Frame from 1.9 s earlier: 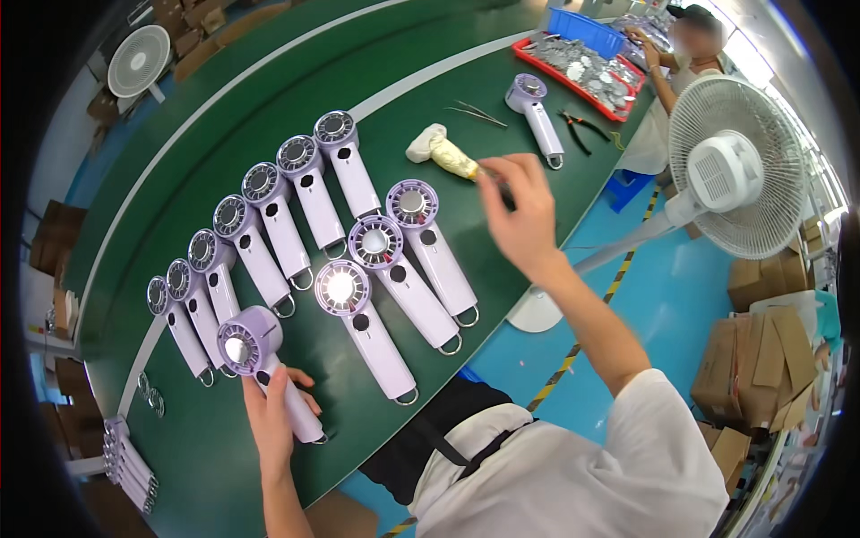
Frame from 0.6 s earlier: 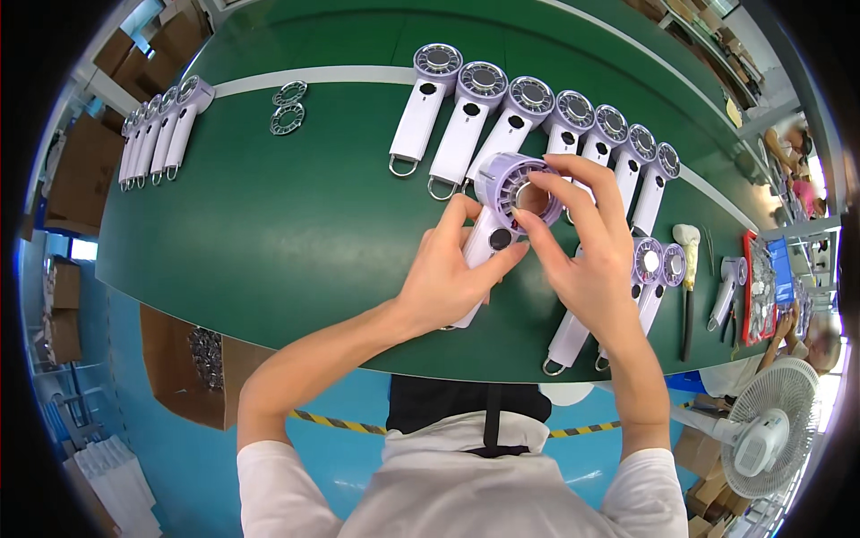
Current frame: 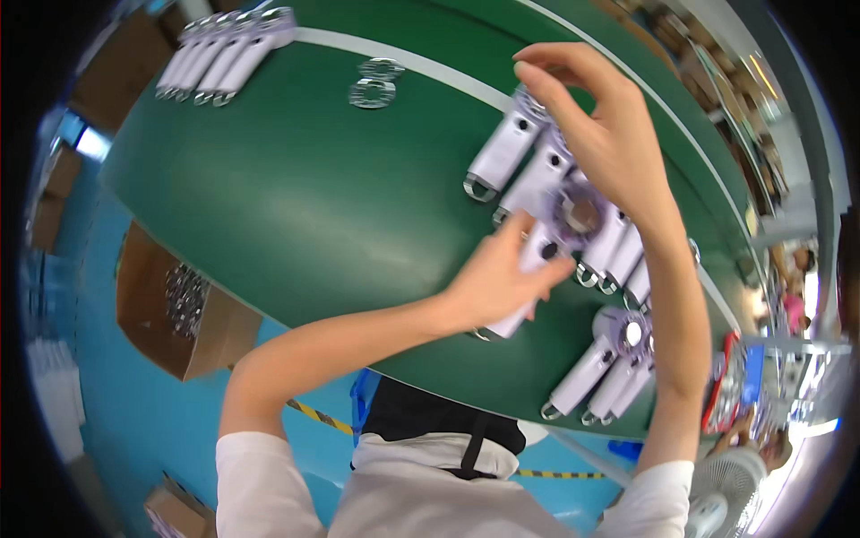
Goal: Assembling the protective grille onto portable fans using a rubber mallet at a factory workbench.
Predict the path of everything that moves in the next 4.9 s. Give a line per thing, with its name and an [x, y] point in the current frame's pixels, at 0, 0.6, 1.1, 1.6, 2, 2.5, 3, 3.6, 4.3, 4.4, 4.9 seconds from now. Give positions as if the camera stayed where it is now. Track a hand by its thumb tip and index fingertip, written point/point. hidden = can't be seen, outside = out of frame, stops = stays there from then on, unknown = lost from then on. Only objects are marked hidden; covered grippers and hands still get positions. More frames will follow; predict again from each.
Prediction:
tape-wrapped mallet with black handle: [671, 374] [671, 374] [671, 374] [671, 374] [671, 374] [671, 374] [671, 374] [671, 374] [693, 320] [665, 317] [631, 316]
lavender handheld fan: [547, 250] [550, 275] [544, 265] [547, 287] [545, 281] [549, 281] [548, 282] [522, 311] [508, 315] stops
round chrome fan grille: [372, 93] [369, 119] [607, 176] [602, 280] [596, 273] [598, 278] [595, 282] [576, 298] [564, 302] stops
left hand: [569, 265]/[542, 239] [571, 284]/[548, 264] [571, 281]/[549, 254] [576, 307]/[549, 285] [575, 286]/[545, 285] [574, 280]/[547, 287] [574, 284]/[545, 284] [555, 292]/[518, 309] [547, 303]/[505, 318] stops
right hand: [518, 78]/[521, 64] [384, 108]/[394, 106] [620, 171]/[619, 130] [609, 268]/[612, 247] [602, 258]/[607, 241] [603, 261]/[610, 239] [588, 306]/[591, 231] [697, 359]/[703, 349] [681, 364]/[685, 346] [662, 360]/[665, 339] [640, 355]/[645, 325]

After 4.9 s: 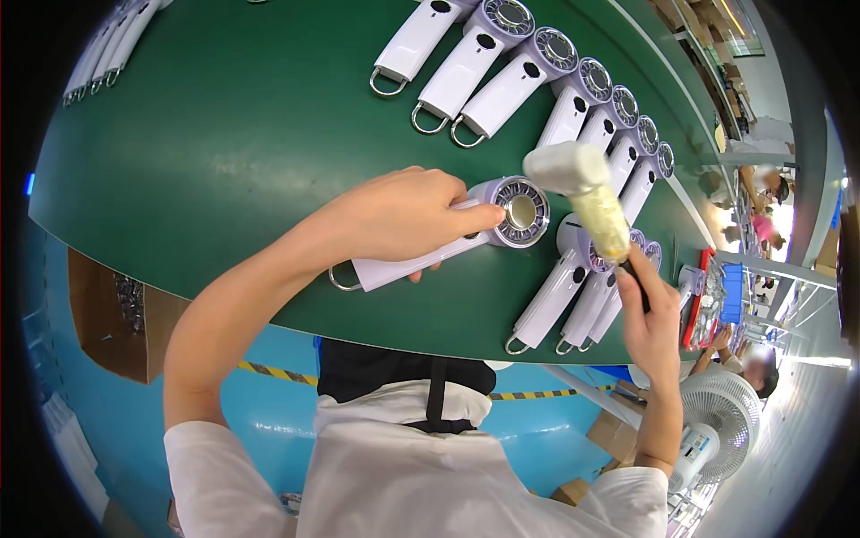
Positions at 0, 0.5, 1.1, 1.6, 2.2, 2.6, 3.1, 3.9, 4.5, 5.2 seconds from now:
tape-wrapped mallet with black handle: [606, 229] [616, 249] [618, 273] [619, 286] [611, 302] [588, 300] [690, 289] [651, 272] [608, 270] [599, 275]
lavender handheld fan: [454, 239] [459, 242] [463, 246] [460, 249] [460, 250] [459, 251] [494, 253] [580, 238] [461, 277] [460, 281]
round chrome fan grille: [520, 211] [528, 215] [532, 222] [531, 226] [530, 226] [530, 228] [568, 231] [579, 259] [504, 244] [503, 245]
left hand: [501, 216]/[445, 239] [502, 217]/[449, 240] [500, 216]/[449, 239] [501, 216]/[449, 241] [502, 216]/[448, 242] [502, 217]/[447, 243] [517, 224]/[475, 238] [512, 256]/[501, 191] [473, 235]/[418, 262] [472, 238]/[415, 264]
right hand: [621, 276]/[624, 239] [621, 294]/[626, 260] [617, 318]/[622, 285] [618, 329]/[624, 296] [608, 344]/[613, 315] [602, 347]/[605, 318] [667, 316]/[661, 311] [641, 291]/[652, 285] [605, 302]/[615, 266] [600, 307]/[610, 276]

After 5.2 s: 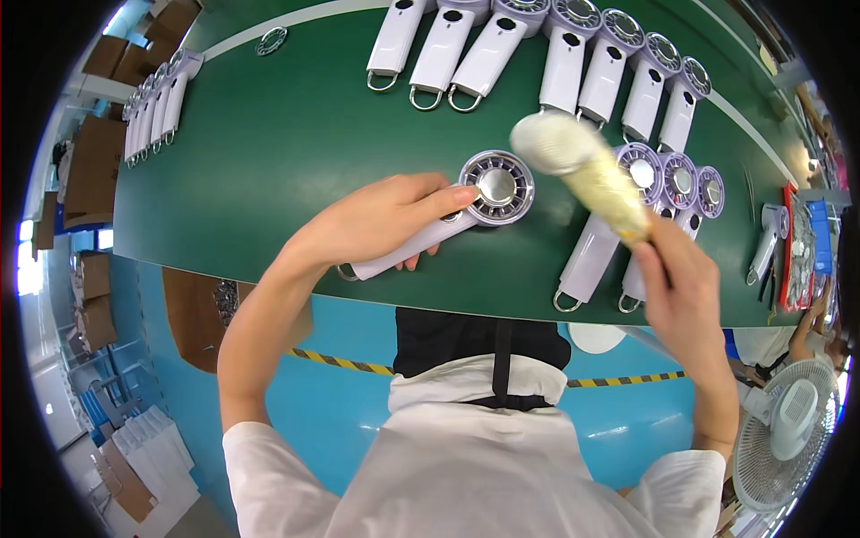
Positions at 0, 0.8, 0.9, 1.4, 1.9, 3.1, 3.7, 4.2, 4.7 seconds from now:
tape-wrapped mallet with black handle: [611, 196] [734, 216] [768, 233] [726, 243] [725, 245] [734, 267] stops
lavender handheld fan: [443, 222] [438, 204] [434, 193] [246, 98] [198, 79] [198, 70] stops
lavender handheld fan: [598, 242] [598, 242] [598, 242] [598, 242] [598, 242] [598, 242] [590, 201] [559, 178] [560, 174]
round chrome fan grille: [496, 186] [494, 202] [491, 197] [245, 53] [205, 50] [197, 39] stops
round chrome fan grille: [271, 40] [271, 40] [271, 40] [271, 40] [271, 40] [559, 159] [691, 188] [629, 148] [622, 145]
left hand: [478, 190]/[446, 229] [468, 216]/[444, 196] [461, 216]/[434, 172] [274, 80]/[247, 85] [216, 66]/[202, 72] [551, 165]/[626, 76] [606, 210]/[571, 179] [595, 194]/[560, 172] [602, 174]/[568, 172]
right hand: [642, 244]/[642, 204] [713, 260]/[716, 241] [739, 262]/[743, 250] [720, 266]/[729, 262] [718, 276]/[729, 268] [628, 174]/[626, 124] [696, 196]/[702, 183] [641, 147]/[647, 122] [631, 139]/[638, 117]

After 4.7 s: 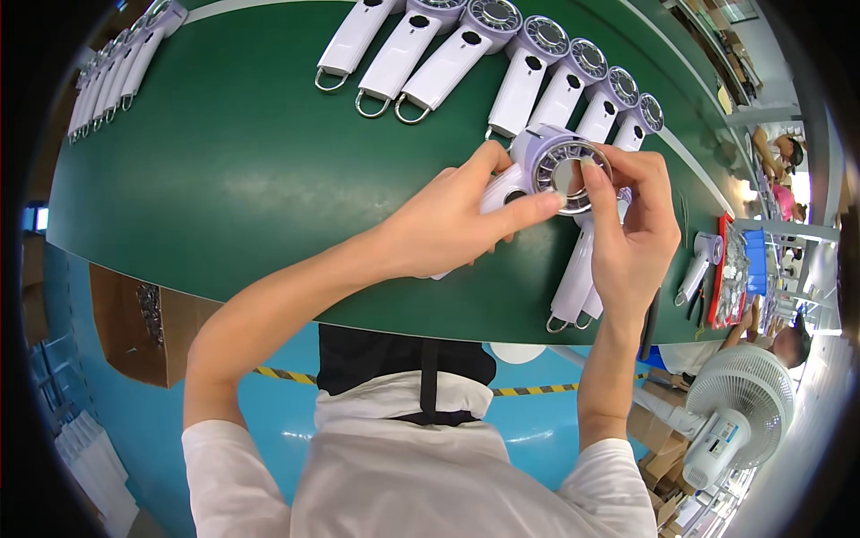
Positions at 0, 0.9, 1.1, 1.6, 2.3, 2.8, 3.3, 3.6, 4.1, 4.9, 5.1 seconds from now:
tape-wrapped mallet with black handle: [650, 316] hidden hidden hidden [666, 269] [616, 220] [606, 224] [590, 228] [633, 248] [600, 280] [638, 282]
lavender handheld fan: [505, 199] [511, 179] [516, 183] [519, 187] [464, 221] [440, 224] stops
round chrome fan grille: [572, 176] [560, 172] [564, 172] [562, 183] [523, 192] [487, 182] [483, 180] [497, 182] [496, 185] [499, 187] [504, 189]
left hand: [547, 202]/[510, 195] [544, 182]/[501, 168] [548, 188]/[509, 179] [543, 190]/[509, 185] [508, 191]/[453, 212] [493, 199]/[447, 223] [489, 201]/[445, 224] stops
right hand: [583, 171]/[594, 151] [591, 170]/[602, 147] [591, 165]/[600, 141] [558, 209]/[573, 126] [659, 297]/[663, 306] [614, 270]/[622, 233] [612, 270]/[620, 231] [606, 281]/[614, 243] [625, 296]/[637, 258] [608, 329]/[621, 294] [627, 330]/[641, 296]

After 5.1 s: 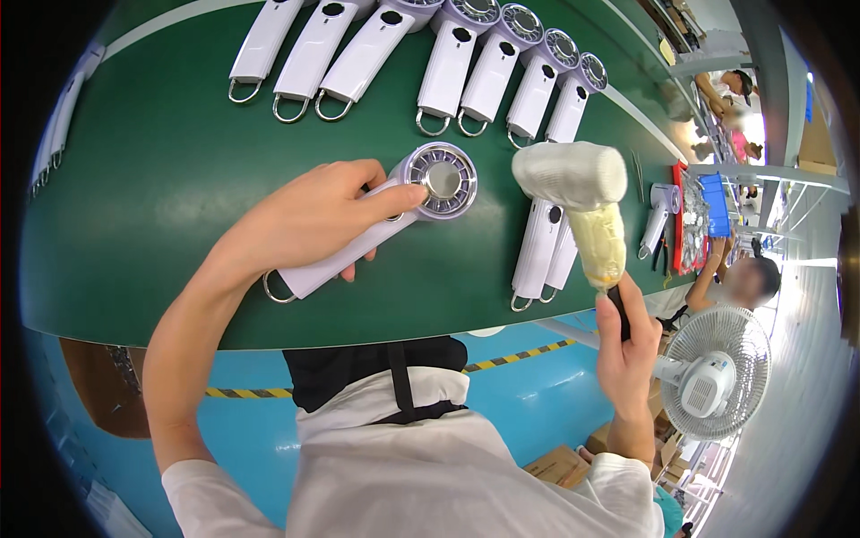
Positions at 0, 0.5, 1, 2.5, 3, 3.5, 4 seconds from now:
tape-wrapped mallet with black handle: [599, 245] [558, 268] [671, 224] [618, 197] [619, 196] [617, 199] [619, 205]
lavender handheld fan: [382, 221] [382, 225] [399, 214] [97, 70] stops
lavender handheld fan: [542, 239] [542, 239] [542, 239] [542, 239] [542, 239] [542, 239] [496, 219]
round chrome fan grille: [442, 179] [440, 181] [466, 183] hidden hidden hidden hidden
left hand: [423, 190]/[381, 222] [424, 192]/[382, 220] [443, 195]/[408, 208] [112, 61]/[93, 74] [299, 5]/[253, 18] [506, 172]/[454, 166] [501, 214]/[460, 196]
right hand: [596, 299]/[606, 262] [567, 317]/[573, 280] [643, 259]/[639, 247] [614, 230]/[624, 225] stops

